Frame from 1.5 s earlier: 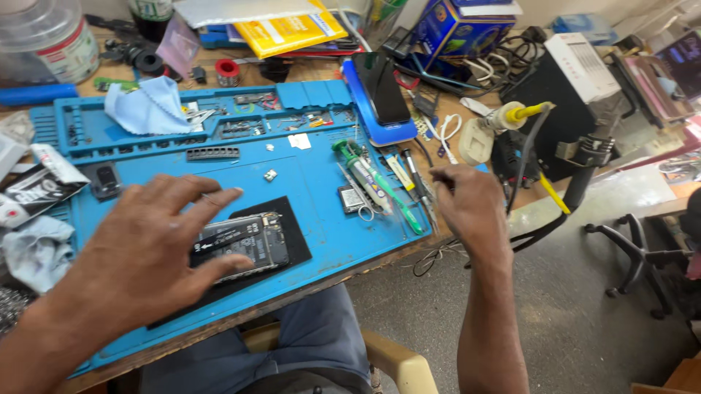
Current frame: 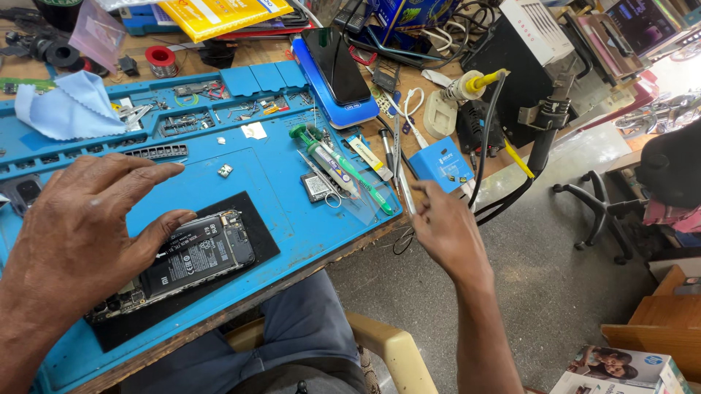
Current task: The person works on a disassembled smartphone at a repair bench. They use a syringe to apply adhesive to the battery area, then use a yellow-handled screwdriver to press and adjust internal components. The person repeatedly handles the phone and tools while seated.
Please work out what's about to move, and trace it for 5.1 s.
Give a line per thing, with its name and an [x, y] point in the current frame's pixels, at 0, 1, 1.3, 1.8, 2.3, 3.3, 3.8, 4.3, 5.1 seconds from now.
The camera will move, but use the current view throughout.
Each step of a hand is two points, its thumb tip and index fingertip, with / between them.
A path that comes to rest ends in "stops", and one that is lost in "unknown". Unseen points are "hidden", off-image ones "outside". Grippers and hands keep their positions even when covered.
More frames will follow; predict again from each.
long metal tweezers: [403, 184] [318, 169] [307, 151] [301, 154] [307, 154] [303, 159] [309, 153] [305, 180] [303, 177]
left hand: [181, 221]/[172, 166] [222, 258]/[219, 215] [224, 259]/[221, 215] [225, 260]/[222, 212] [225, 260]/[223, 212] [226, 263]/[228, 208] [226, 263]/[229, 210] [227, 263]/[230, 210] [223, 269]/[235, 218]
right hand: [417, 217]/[417, 187] [281, 185]/[281, 179] [275, 175]/[280, 163] [269, 182]/[274, 172] [273, 179]/[280, 165] [268, 187]/[274, 172] [271, 180]/[278, 163] [261, 199]/[266, 185] [257, 204]/[264, 187]

